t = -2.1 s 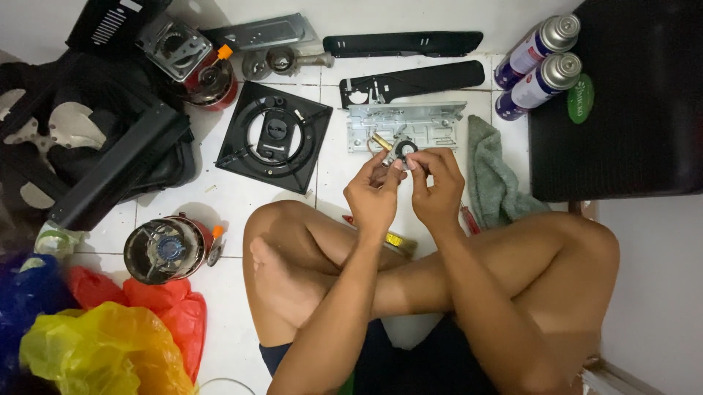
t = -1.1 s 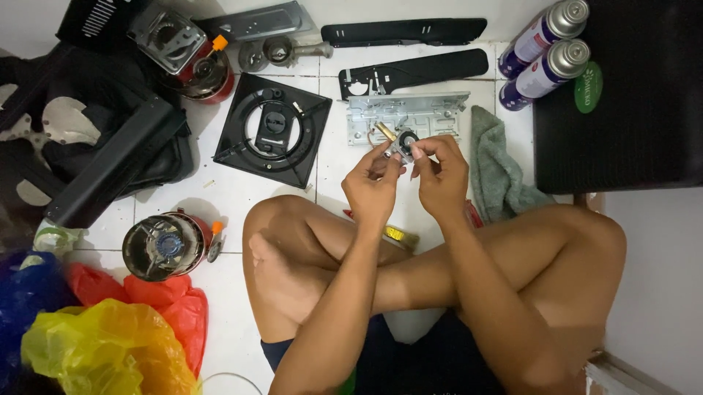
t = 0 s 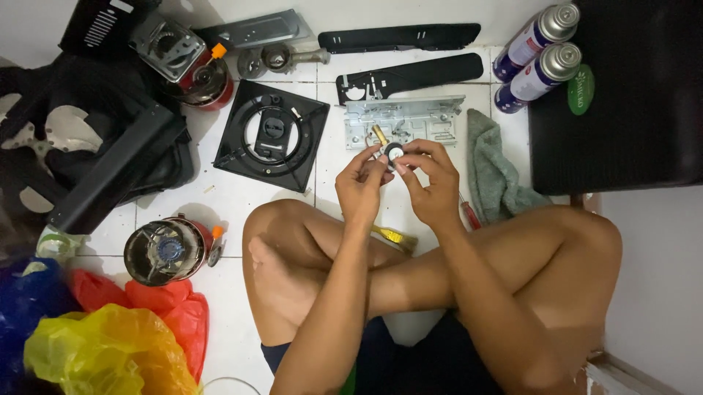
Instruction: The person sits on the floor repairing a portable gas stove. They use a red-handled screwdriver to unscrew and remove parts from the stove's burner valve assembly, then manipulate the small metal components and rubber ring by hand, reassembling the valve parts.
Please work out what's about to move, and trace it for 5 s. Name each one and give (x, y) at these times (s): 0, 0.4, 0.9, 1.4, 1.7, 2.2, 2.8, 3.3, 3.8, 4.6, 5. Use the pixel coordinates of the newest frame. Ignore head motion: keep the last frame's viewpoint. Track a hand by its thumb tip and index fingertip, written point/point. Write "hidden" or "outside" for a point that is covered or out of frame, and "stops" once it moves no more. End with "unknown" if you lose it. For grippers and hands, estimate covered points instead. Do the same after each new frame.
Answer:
metal gas valve assembly with brass stem and black rubber ring: (390, 155) (390, 160) (389, 164) (392, 169) (399, 166) (398, 169) (399, 177) (395, 181) stops
left hand: (383, 161)/(378, 149) (381, 158)/(380, 150) (371, 159)/(383, 149) (375, 158)/(386, 146) (393, 176)/(394, 157) (397, 181)/(397, 159) (391, 188)/(394, 181) (382, 187)/(390, 178) (385, 190)/(389, 176) (383, 184)/(385, 182) (382, 185)/(389, 183)
right hand: (399, 162)/(395, 160) (409, 161)/(409, 149) (402, 172)/(407, 149) (389, 183)/(400, 158) (392, 176)/(415, 160) (395, 176)/(415, 140) (387, 186)/(400, 153) (383, 193)/(398, 158) stops

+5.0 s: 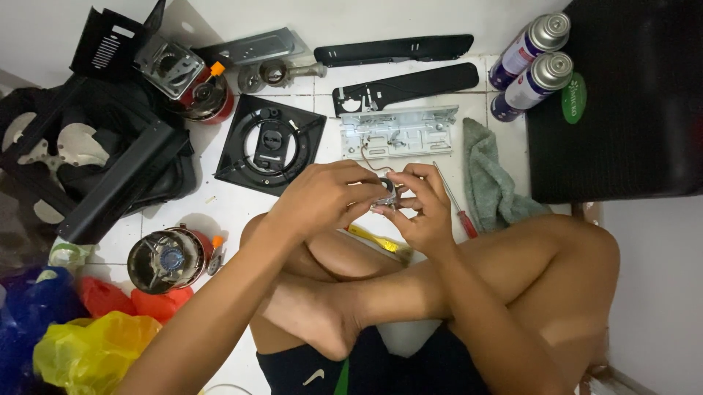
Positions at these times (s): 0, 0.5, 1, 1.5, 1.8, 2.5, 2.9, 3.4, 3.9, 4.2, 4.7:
metal gas valve assembly with brass stem and black rubber ring: (388, 194) (386, 195) (383, 198) (382, 200) stops
left hand: (373, 197)/(381, 195) (374, 196)/(377, 195) (371, 199)/(376, 193) (367, 196)/(377, 196) (372, 207)/(381, 195) (370, 204)/(375, 193) (372, 206)/(374, 198) (369, 206)/(378, 202) (368, 208)/(372, 204) (369, 203)/(373, 198) (369, 211)/(374, 204)
right hand: (376, 205)/(389, 171) (375, 206)/(388, 173) (374, 209)/(386, 176) (377, 208)/(391, 185) (376, 211)/(401, 199) (375, 209)/(393, 209) (378, 210)/(392, 208) (378, 215)/(396, 214) (378, 218)/(390, 222) (379, 218)/(385, 221) (378, 218)/(381, 211)

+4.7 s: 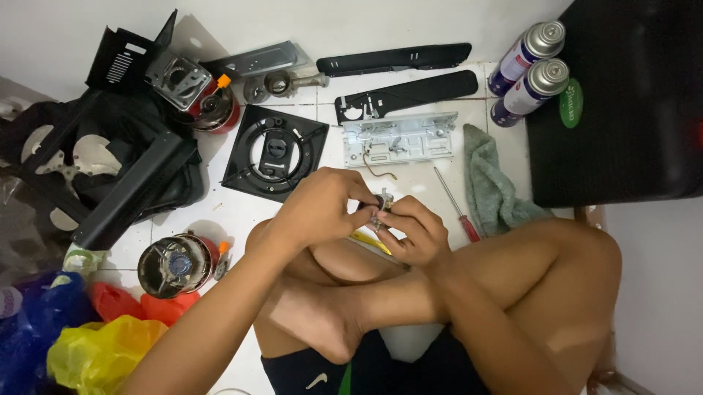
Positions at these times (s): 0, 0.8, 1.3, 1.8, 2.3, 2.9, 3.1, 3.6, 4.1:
right hand: (377, 221)/(380, 215) (377, 226)/(387, 226) (378, 233)/(388, 233) (377, 231)/(386, 230) (379, 233)/(387, 230) (379, 234)/(390, 229) (381, 230)/(393, 226) stops

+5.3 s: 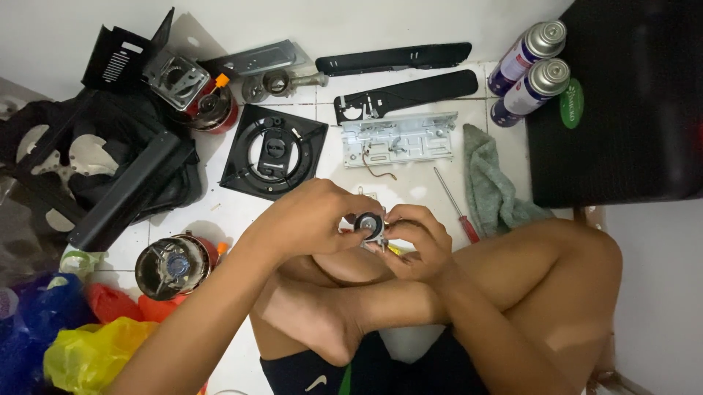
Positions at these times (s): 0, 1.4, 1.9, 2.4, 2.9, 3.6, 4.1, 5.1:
metal gas valve assembly with brass stem and black rubber ring: (369, 227) (361, 234) (314, 233) (379, 209) (372, 202) (366, 202) (364, 198) (363, 196)
left hand: (363, 235)/(376, 215) (357, 241)/(366, 208) (319, 242)/(319, 218) (380, 211)/(372, 194) (375, 202)/(360, 192) (367, 208)/(370, 190) (363, 202)/(363, 180) (362, 200)/(360, 181)
right hand: (372, 242)/(385, 233) (365, 251)/(387, 242) (320, 251)/(328, 236) (395, 217)/(388, 197) (391, 212)/(380, 182) (390, 207)/(384, 182) (394, 212)/(390, 194) (387, 218)/(388, 194)

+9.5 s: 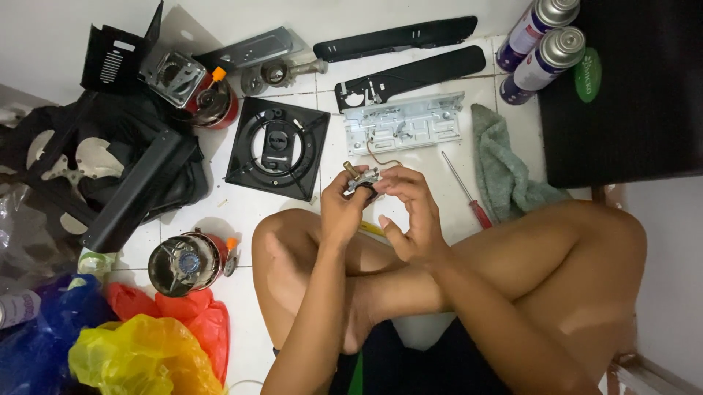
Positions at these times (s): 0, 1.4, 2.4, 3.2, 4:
metal gas valve assembly with brass stem and black rubber ring: (364, 183) (390, 199) (387, 202) (393, 199) (402, 179)
left hand: (365, 190)/(364, 169) (383, 204)/(400, 191) (393, 194)/(401, 195) (381, 203)/(406, 186) (401, 192)/(406, 152)
right hand: (380, 213)/(388, 189) (396, 220)/(413, 202) (393, 215)/(388, 206) (395, 217)/(401, 197) (410, 192)/(410, 183)

